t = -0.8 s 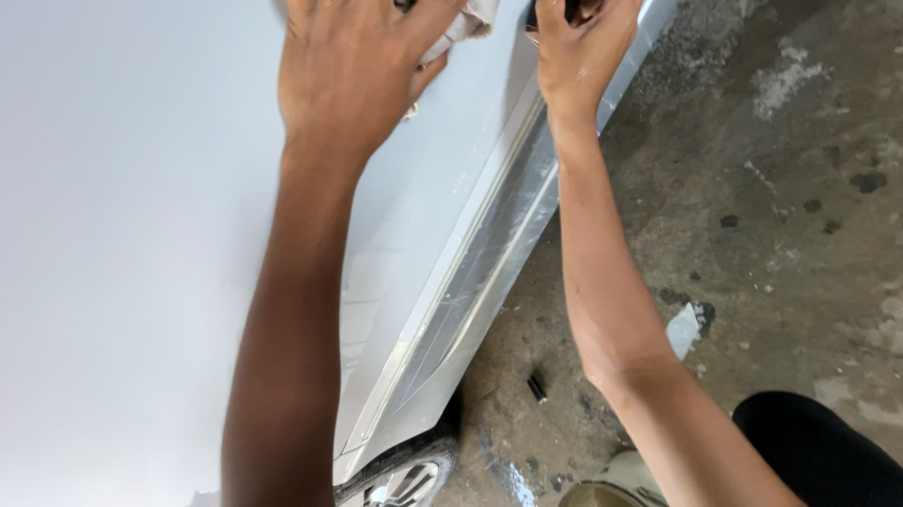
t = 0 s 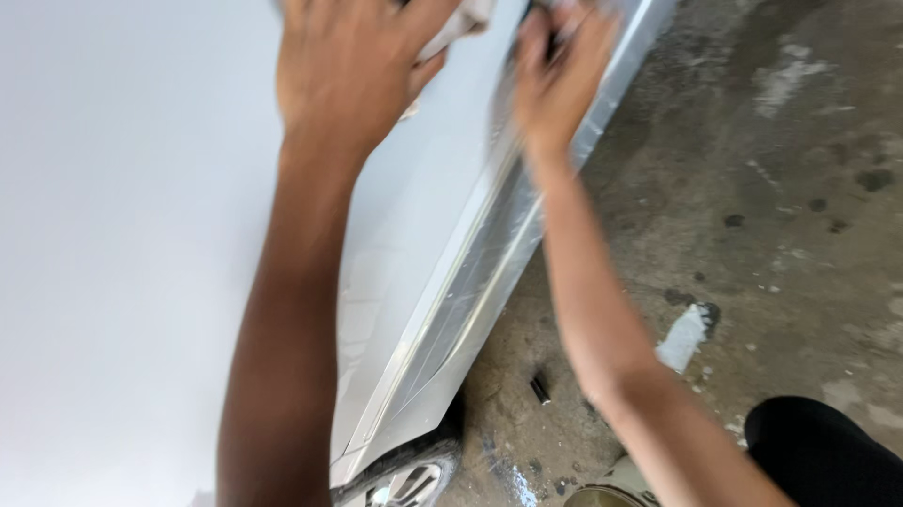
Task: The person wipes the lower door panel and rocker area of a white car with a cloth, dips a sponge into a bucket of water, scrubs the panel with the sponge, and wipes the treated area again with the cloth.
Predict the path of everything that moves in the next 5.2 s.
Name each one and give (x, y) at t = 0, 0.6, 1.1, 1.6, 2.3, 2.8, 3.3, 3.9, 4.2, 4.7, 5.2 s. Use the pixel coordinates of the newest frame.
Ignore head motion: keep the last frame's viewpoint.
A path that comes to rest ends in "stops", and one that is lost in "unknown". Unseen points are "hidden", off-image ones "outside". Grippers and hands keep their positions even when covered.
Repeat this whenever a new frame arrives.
off-white cloth: hidden hidden (504, 451) (536, 427) (512, 447) (539, 421) (549, 416) (546, 427) (530, 439) (533, 439) (524, 460)
black and yellow sanding sponge: (550, 31) (532, 119) (521, 175) (433, 280) (408, 352) (436, 322) (419, 351) (581, 50) (495, 248) (551, 126) (569, 106)

